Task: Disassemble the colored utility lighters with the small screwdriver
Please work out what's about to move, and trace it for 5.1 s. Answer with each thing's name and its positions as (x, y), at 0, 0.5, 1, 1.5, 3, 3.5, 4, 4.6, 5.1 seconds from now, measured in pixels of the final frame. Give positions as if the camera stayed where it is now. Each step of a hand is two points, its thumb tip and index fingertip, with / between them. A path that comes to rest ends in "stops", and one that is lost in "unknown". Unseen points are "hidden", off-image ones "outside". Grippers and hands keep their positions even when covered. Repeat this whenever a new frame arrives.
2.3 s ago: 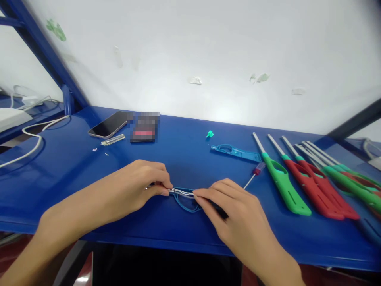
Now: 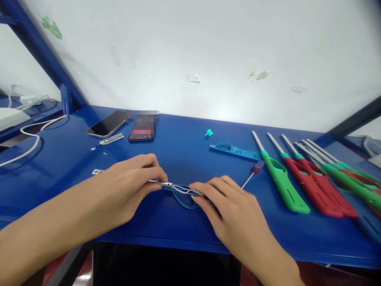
blue lighter casing half: (195, 199) (192, 201) (190, 206) (190, 206) (190, 206) (190, 206) (199, 203) (201, 201) (202, 201)
right hand: (196, 197)/(191, 189) (190, 192)/(187, 188) (183, 191)/(182, 195) (189, 191)/(184, 198) (190, 192)/(180, 199) (189, 192)/(179, 198) (205, 199)/(201, 196) (209, 200)/(201, 198) (209, 201)/(201, 193)

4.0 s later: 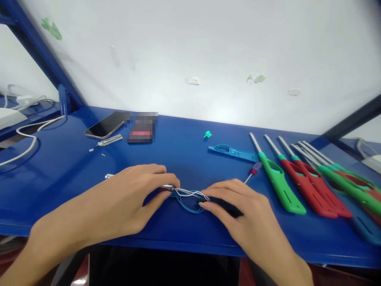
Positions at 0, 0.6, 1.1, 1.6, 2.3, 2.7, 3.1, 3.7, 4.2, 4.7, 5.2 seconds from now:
blue lighter casing half: (198, 204) (199, 203) (201, 203) (201, 203) (200, 203) (200, 202) (200, 202) (202, 201) (207, 200) stops
metal lighter barrel with wires and igniter: (168, 187) (170, 187) (168, 184) (169, 187) (164, 186) (168, 188) (172, 189) (181, 189) (179, 188) (188, 192) (188, 191)
left hand: (170, 192)/(180, 194) (175, 188)/(172, 198) (175, 186)/(170, 195) (175, 189)/(172, 196) (168, 189)/(176, 188) (174, 190)/(181, 195) (175, 192)/(178, 201) (178, 194)/(185, 195) (185, 193)/(199, 197) (184, 189)/(194, 197) (179, 190)/(192, 199)
right hand: (204, 201)/(200, 197) (208, 201)/(199, 200) (208, 202)/(200, 195) (212, 202)/(200, 202) (210, 201)/(202, 203) (209, 201)/(202, 201) (210, 201)/(204, 202) (210, 201)/(203, 190) (211, 198)/(205, 186) (211, 199)/(206, 196) (211, 199)/(210, 198)

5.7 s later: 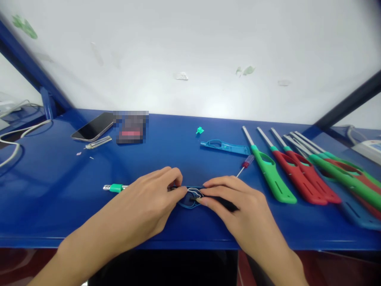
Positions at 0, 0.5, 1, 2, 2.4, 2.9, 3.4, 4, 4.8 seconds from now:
blue lighter casing half: (200, 197) (201, 197) (202, 196) (204, 195) (204, 196) (199, 197) (199, 202) (200, 204) (186, 205)
metal lighter barrel with wires and igniter: (174, 189) (173, 188) (173, 187) (175, 186) (173, 188) (153, 187) (153, 188) (156, 191) (166, 192)
green plastic trigger: (200, 130) (200, 130) (200, 130) (200, 130) (200, 130) (200, 130) (200, 130) (189, 148) (166, 188)
left hand: (171, 193)/(185, 198) (169, 191)/(187, 195) (163, 193)/(188, 192) (170, 193)/(185, 190) (175, 197)/(186, 197) (132, 161)/(142, 151) (109, 147)/(120, 144) (206, 140)/(205, 132) (175, 189)/(174, 187)
right hand: (203, 197)/(199, 197) (202, 196)/(199, 197) (202, 196)/(200, 197) (209, 190)/(202, 191) (212, 190)/(203, 191) (205, 196)/(201, 195) (199, 206)/(198, 201) (198, 206)/(193, 198) (207, 207)/(188, 203)

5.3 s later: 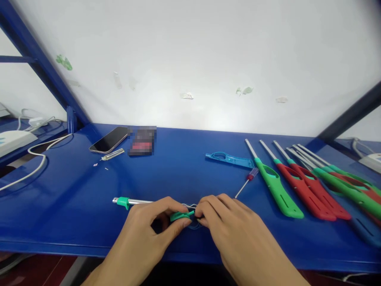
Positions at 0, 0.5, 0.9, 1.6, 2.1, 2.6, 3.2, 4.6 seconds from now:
blue lighter casing half: (196, 223) (198, 223) (198, 222) (204, 235) stops
metal lighter barrel with wires and igniter: (152, 203) (158, 201) (160, 198) (164, 193) (159, 198) (163, 195) (160, 193) (152, 201)
green plastic trigger: (182, 215) (182, 218) (186, 216) (189, 210) (188, 211) (184, 207) (183, 205) (184, 216)
left hand: (188, 216)/(191, 217) (190, 217)/(194, 218) (189, 214)/(193, 211) (180, 211)/(194, 200) (181, 211)/(188, 207) (180, 208)/(186, 206) (178, 206)/(185, 203) (170, 209)/(180, 210)
right hand: (223, 226)/(200, 220) (205, 212)/(197, 215) (207, 211)/(196, 220) (207, 205)/(204, 209) (210, 200)/(197, 206) (213, 189)/(208, 178) (209, 193)/(205, 194) (197, 213)/(197, 219)

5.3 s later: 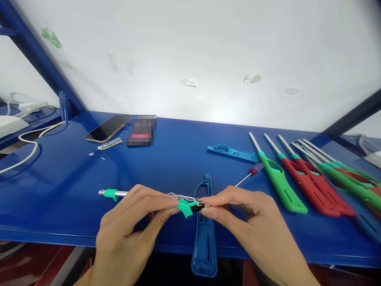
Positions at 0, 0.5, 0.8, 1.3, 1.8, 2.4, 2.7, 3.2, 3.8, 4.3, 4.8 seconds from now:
blue lighter casing half: (205, 229) (205, 229) (205, 229) (205, 229) (205, 229) (205, 229) (205, 229) (205, 229) (205, 229) (205, 229) (214, 219)
metal lighter barrel with wires and igniter: (126, 194) (157, 193) (137, 194) (139, 196) (135, 197) (135, 197) (147, 198) (154, 194) (168, 188) (209, 172) (204, 177)
green plastic trigger: (186, 207) (185, 206) (186, 207) (186, 212) (185, 216) (184, 215) (191, 210) (196, 206) (200, 202) (223, 199) (227, 194)
left hand: (172, 204)/(181, 207) (174, 202)/(180, 202) (173, 203)/(181, 201) (170, 203)/(182, 209) (167, 205)/(180, 217) (168, 204)/(180, 215) (180, 209)/(187, 208) (175, 213)/(188, 202) (160, 190)/(174, 187) (191, 164)/(209, 176) (184, 170)/(197, 180)
right hand: (199, 206)/(197, 210) (205, 204)/(203, 205) (201, 207)/(199, 208) (201, 211)/(199, 213) (201, 213)/(198, 218) (199, 211)/(196, 215) (199, 217)/(200, 211) (200, 210)/(199, 210) (205, 207)/(205, 207) (231, 208)/(225, 207) (232, 200)/(230, 204)

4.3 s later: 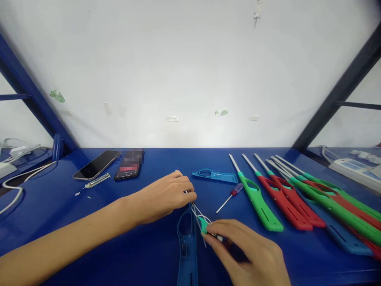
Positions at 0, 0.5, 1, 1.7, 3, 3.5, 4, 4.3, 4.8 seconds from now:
blue lighter casing half: (188, 250) (196, 249) (201, 265) (206, 259) (208, 254) (206, 252) (206, 253) (207, 253) (209, 254)
metal lighter barrel with wires and igniter: (190, 199) (187, 204) (169, 236) (172, 239) (168, 234) (171, 237) (171, 240) (173, 241) (175, 239)
green plastic trigger: (203, 225) (206, 220) (200, 249) (204, 242) (205, 241) (203, 243) (201, 244) stops
left hand: (175, 192)/(193, 202) (170, 198)/(183, 207) (165, 239)/(168, 247) (155, 244)/(179, 231) (164, 234)/(182, 239) (165, 241)/(178, 237) (184, 233)/(192, 241) (185, 233)/(195, 241) (182, 234)/(195, 218)
right hand: (210, 234)/(205, 233) (211, 225)/(210, 230) (206, 250)/(199, 253) (210, 248)/(209, 250) (211, 247)/(210, 247) (208, 249)/(207, 250) (206, 251)/(206, 250) (205, 249)/(204, 249) (205, 255)/(201, 250)

